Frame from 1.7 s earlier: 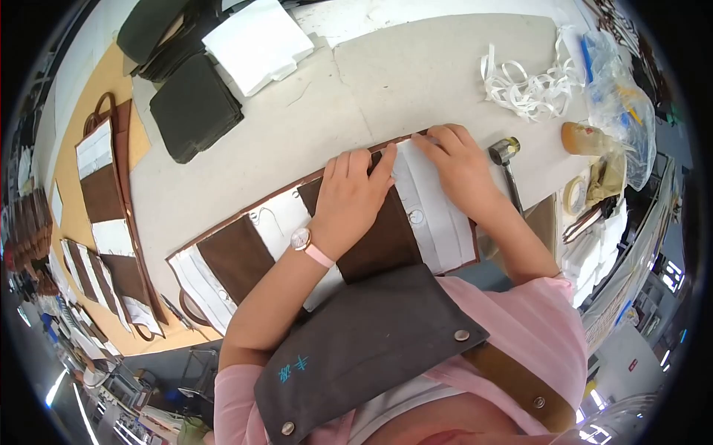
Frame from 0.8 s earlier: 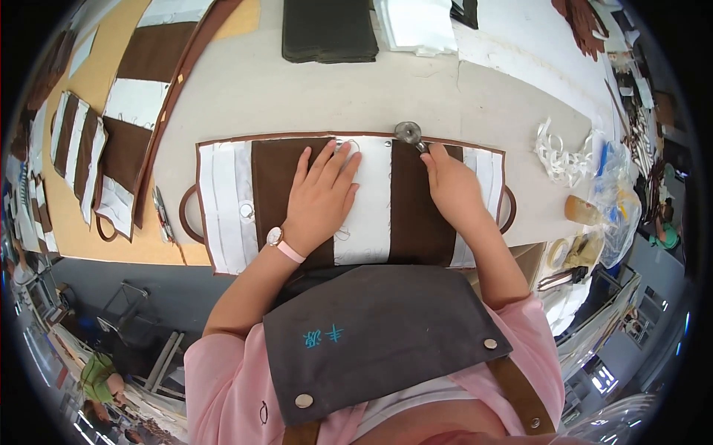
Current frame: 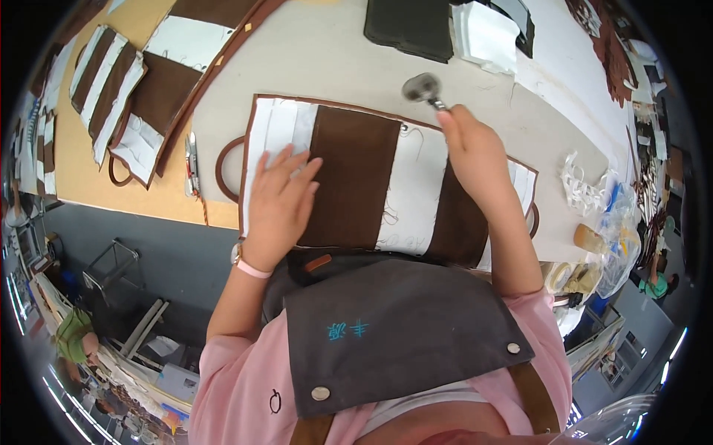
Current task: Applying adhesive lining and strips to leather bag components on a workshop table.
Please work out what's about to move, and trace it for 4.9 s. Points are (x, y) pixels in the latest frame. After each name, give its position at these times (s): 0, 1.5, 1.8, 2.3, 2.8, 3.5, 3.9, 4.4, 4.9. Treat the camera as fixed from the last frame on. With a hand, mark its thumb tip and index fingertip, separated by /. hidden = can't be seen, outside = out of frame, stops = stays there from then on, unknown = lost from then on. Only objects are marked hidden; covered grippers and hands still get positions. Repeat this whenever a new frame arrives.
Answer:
brown leather bag panel with handles and striped lining: (410, 189) (408, 189) (416, 192) (496, 114) (405, 153) (417, 169) (406, 169) stops
metal hammer with black handle: (437, 105) (562, 237) stops
left hand: (308, 185)/(316, 161) (208, 163)/(209, 146) (167, 167)/(165, 139) (50, 122)/(52, 105) (198, 106)/(203, 90) (189, 127)/(200, 120) (213, 127)/(204, 111) (372, 131)/(364, 87) (348, 121)/(335, 77)
right hand: (431, 121)/(446, 135) (533, 216)/(544, 203) (531, 205)/(535, 204) (590, 188)/(590, 184) (543, 190)/(541, 175) (557, 202)/(544, 198) (530, 193)/(544, 185) (436, 138)/(472, 113) (481, 144)/(518, 140)

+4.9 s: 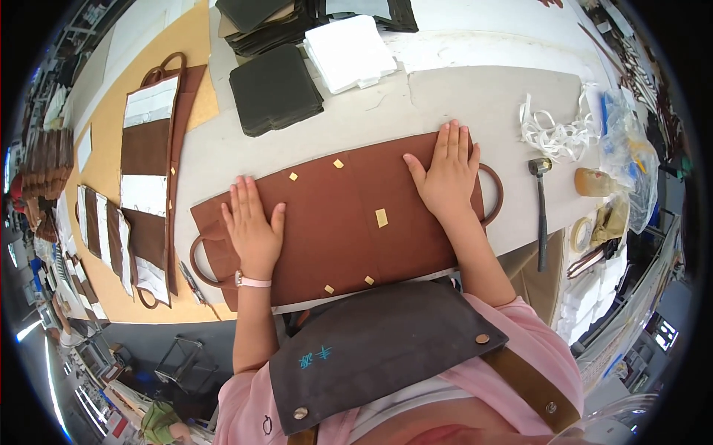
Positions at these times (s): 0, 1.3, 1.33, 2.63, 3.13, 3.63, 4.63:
left hand: (279, 205)/(248, 178) (249, 213)/(221, 195) (261, 212)/(235, 191) (329, 196)/(310, 162) (258, 210)/(223, 191) (241, 216)/(202, 211) (362, 146)/(361, 151)
right hand: (409, 155)/(448, 126) (445, 156)/(469, 129) (445, 156)/(467, 129) (378, 182)/(389, 149) (382, 183)/(397, 148) (395, 177)/(409, 140) (381, 140)/(383, 145)

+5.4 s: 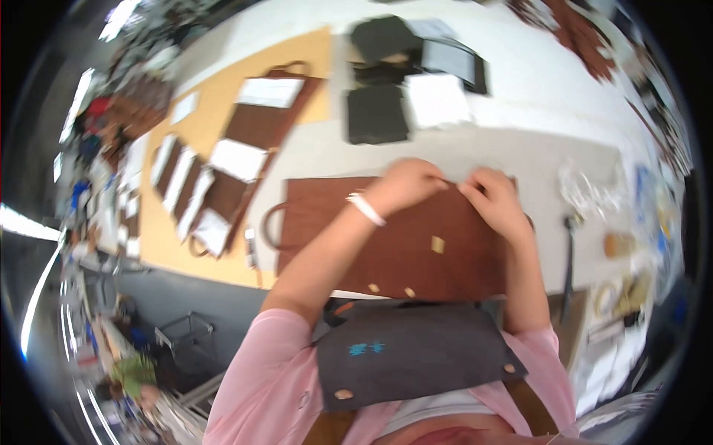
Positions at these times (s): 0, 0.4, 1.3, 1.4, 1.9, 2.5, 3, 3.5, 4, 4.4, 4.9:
brown leather bag panel with handles and striped lining: (396, 239) (380, 269) (259, 167) (332, 196) (416, 239) (405, 248) (405, 251) (405, 251) (414, 246) (285, 198) (242, 166)
left hand: (444, 186)/(441, 182) (424, 72)/(411, 49) (117, 237)/(120, 188) (198, 276)/(203, 229) (279, 257)/(283, 253) (271, 246)/(267, 244) (365, 223)/(351, 191) (319, 224)/(294, 203) (281, 248)/(276, 238) (210, 259)/(210, 256) (210, 255)/(211, 253)
right hand: (462, 187)/(473, 191) (601, 256)/(627, 218) (548, 208)/(553, 168) (552, 237)/(549, 211) (528, 262)/(536, 237) (541, 232)/(548, 231) (459, 215)/(489, 190) unknown

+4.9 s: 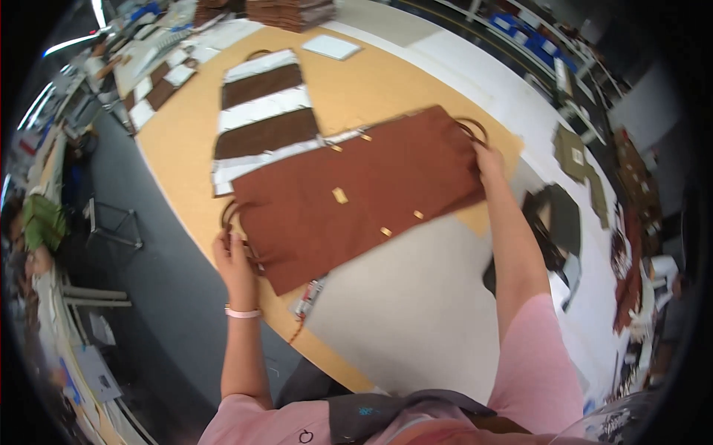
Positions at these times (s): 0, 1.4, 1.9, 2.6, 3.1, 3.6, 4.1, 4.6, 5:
brown leather bag panel with handles and striped lining: (370, 185) (393, 197) stops
brown leather bag panel with handles and striped lining: (264, 111) (264, 111) (264, 111) (226, 48) (342, 380) (362, 385) (403, 383) (452, 390) (454, 398)
left hand: (243, 233)/(242, 228) (242, 228)/(247, 223) (239, 211)/(231, 203) (172, 35)/(188, 37) (434, 436)/(442, 418) (259, 360)/(277, 347) (243, 318)/(251, 320) (335, 276)/(337, 264) (329, 273)/(333, 258)
right hand: (485, 139)/(485, 144) (494, 150)/(501, 148) (371, 239)/(382, 209) unknown

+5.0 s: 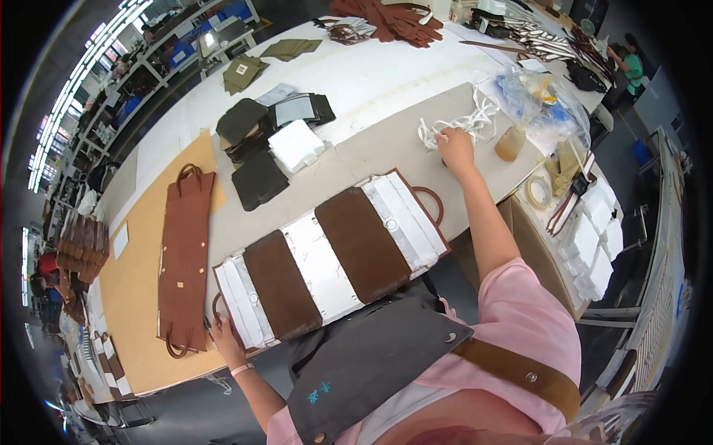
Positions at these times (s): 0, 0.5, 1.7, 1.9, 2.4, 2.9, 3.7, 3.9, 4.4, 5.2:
tangled bunch of white strips: (463, 126) (351, 175) (286, 304) (259, 285) (215, 318) (251, 287) (308, 341) (303, 324) (305, 300) (269, 315)
left hand: (222, 320)/(218, 314) (272, 265)/(280, 251) (285, 309)/(303, 284) (245, 299)/(255, 281) (205, 324)/(211, 305) (267, 302)/(260, 296) (322, 326)/(324, 306) (323, 327)/(310, 279) (322, 297)/(307, 256) (264, 293)/(239, 262)
right hand: (438, 137)/(441, 139) (377, 211)/(377, 205) (409, 146)/(409, 169) (403, 145)/(405, 169) (311, 271)/(286, 256) (286, 257)/(271, 244) (318, 300)/(327, 310) (329, 304)/(328, 304) (321, 280)/(322, 271) (343, 249)/(353, 260)

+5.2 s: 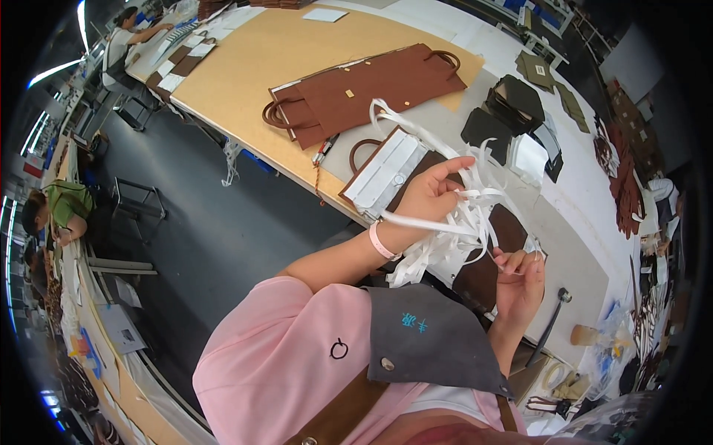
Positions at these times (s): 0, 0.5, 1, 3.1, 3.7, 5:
tangled bunch of white strips: (457, 220) (473, 226) (481, 222) (471, 223) (468, 231) (438, 190)
left hand: (454, 201)/(471, 165) (471, 213)/(480, 160) (467, 196)/(481, 188) (483, 260)/(496, 217) (480, 228)/(473, 216) (435, 154)/(431, 143)
right hand: (537, 263)/(525, 273) (571, 272)/(553, 287) (591, 294)/(577, 295) (513, 238)/(500, 224) (490, 249)/(492, 245) (488, 255)/(487, 245)

